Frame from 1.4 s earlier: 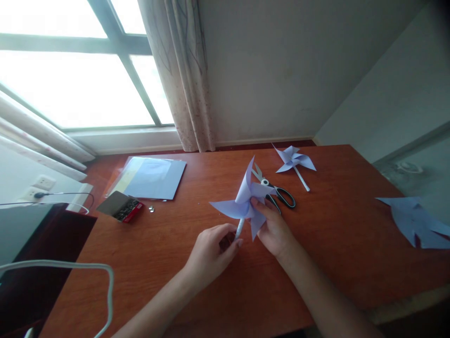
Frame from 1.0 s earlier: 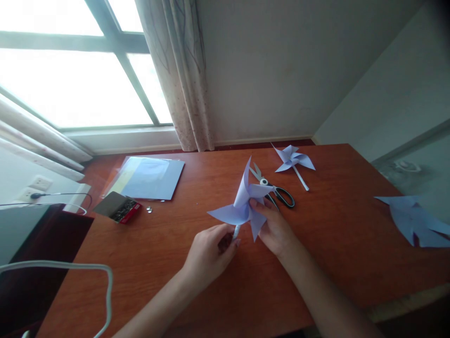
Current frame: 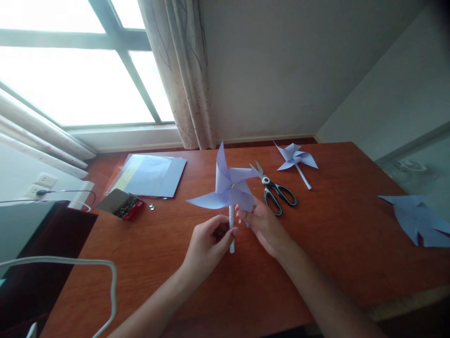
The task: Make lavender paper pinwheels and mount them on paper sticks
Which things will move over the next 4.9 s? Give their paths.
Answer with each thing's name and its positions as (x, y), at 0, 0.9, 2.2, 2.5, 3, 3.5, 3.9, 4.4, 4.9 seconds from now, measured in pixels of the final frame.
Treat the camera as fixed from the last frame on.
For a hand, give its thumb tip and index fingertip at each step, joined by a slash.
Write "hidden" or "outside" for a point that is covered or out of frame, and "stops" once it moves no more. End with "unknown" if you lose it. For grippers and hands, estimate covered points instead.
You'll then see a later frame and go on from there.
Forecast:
lavender paper pinwheel on a stick: (231, 189) (302, 196) (341, 223) stops
left hand: (237, 230)/(235, 232) (239, 240)/(241, 241) (237, 241)/(242, 242) (231, 238)/(234, 239) (231, 236)/(235, 239) (243, 252)/(233, 262) (237, 229)/(238, 251) stops
right hand: (238, 212)/(238, 204) (306, 218)/(306, 220) (328, 238)/(326, 223) (208, 237)/(202, 227) (212, 226)/(204, 223) (208, 252)/(198, 239) (209, 244)/(200, 236) stops

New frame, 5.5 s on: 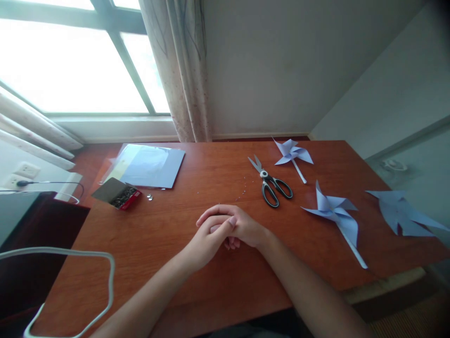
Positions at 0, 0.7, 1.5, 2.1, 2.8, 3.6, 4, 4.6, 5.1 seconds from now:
lavender paper pinwheel on a stick: (333, 212) (333, 212) (333, 212) (333, 212) (333, 212) (333, 212) (311, 174) (292, 154) (294, 153)
lavender paper pinwheel head: (291, 153) (291, 153) (291, 153) (291, 153) (262, 162) (232, 192) (235, 191) (230, 190) (253, 203)
rolled paper stick: (299, 170) (299, 170) (299, 170) (298, 171) (273, 191) (244, 230) (247, 230) (241, 227) (244, 245)
left hand: (240, 216)/(239, 239) (240, 216)/(239, 239) (238, 215)/(237, 236) (247, 232)/(240, 241) (247, 226)/(247, 221) (247, 223)/(237, 226) (249, 224)/(238, 227) (243, 221)/(236, 228) (245, 234)/(239, 243)
right hand: (211, 230)/(200, 225) (211, 230)/(200, 225) (213, 229)/(204, 221) (301, 177)/(306, 177) (278, 200)/(275, 200) (356, 251)/(365, 250) (322, 203)/(322, 204) (307, 178)/(308, 180) (259, 206)/(255, 196)

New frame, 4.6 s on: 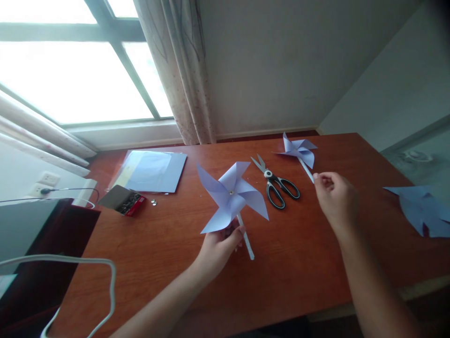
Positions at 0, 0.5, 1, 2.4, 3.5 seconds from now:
lavender paper pinwheel head: (231, 193) (256, 208) (260, 212) (260, 208) (338, 204)
rolled paper stick: (244, 233) (248, 253) hidden hidden (249, 226)
left hand: (247, 226)/(240, 232) (249, 238)/(244, 248) (249, 242)/(246, 249) (244, 242)/(244, 249) (246, 235)/(246, 242)
right hand: (315, 177)/(316, 179) (262, 210)/(258, 199) (263, 205)/(263, 199) (261, 206)/(262, 200) (338, 202)/(340, 196)

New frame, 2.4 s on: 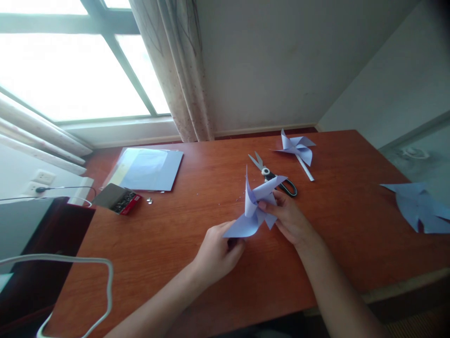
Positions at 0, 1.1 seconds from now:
lavender paper pinwheel head: (255, 207) (334, 202)
right hand: (257, 205)/(258, 199) (334, 200)/(336, 193)

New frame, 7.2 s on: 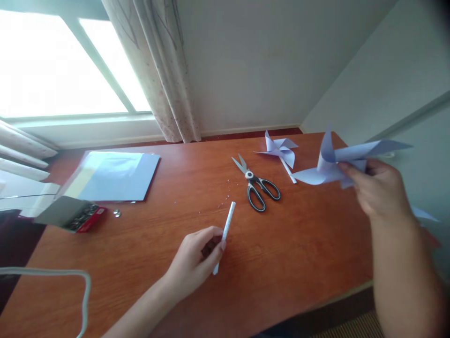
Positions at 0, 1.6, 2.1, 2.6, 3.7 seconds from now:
lavender paper pinwheel head: (336, 162) hidden hidden (265, 232) (241, 213)
rolled paper stick: (225, 235) (238, 241) (238, 242) (237, 242) (218, 260)
left hand: (225, 243)/(224, 250) (226, 261)/(236, 258) (226, 262)/(237, 258) (226, 258)/(233, 253) (222, 246)/(219, 261)

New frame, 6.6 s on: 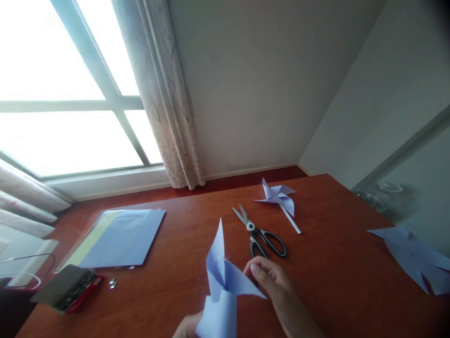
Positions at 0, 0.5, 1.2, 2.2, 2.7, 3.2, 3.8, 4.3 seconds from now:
lavender paper pinwheel head: hidden hidden (238, 267) (250, 283) (250, 280) stops
rolled paper stick: hidden hidden (218, 329) (229, 319) stops
right hand: (251, 263)/(246, 280) (249, 264)/(245, 281) (305, 242)/(277, 239) (253, 288)/(258, 277) (252, 282)/(258, 278) (252, 283)/(252, 276) stops

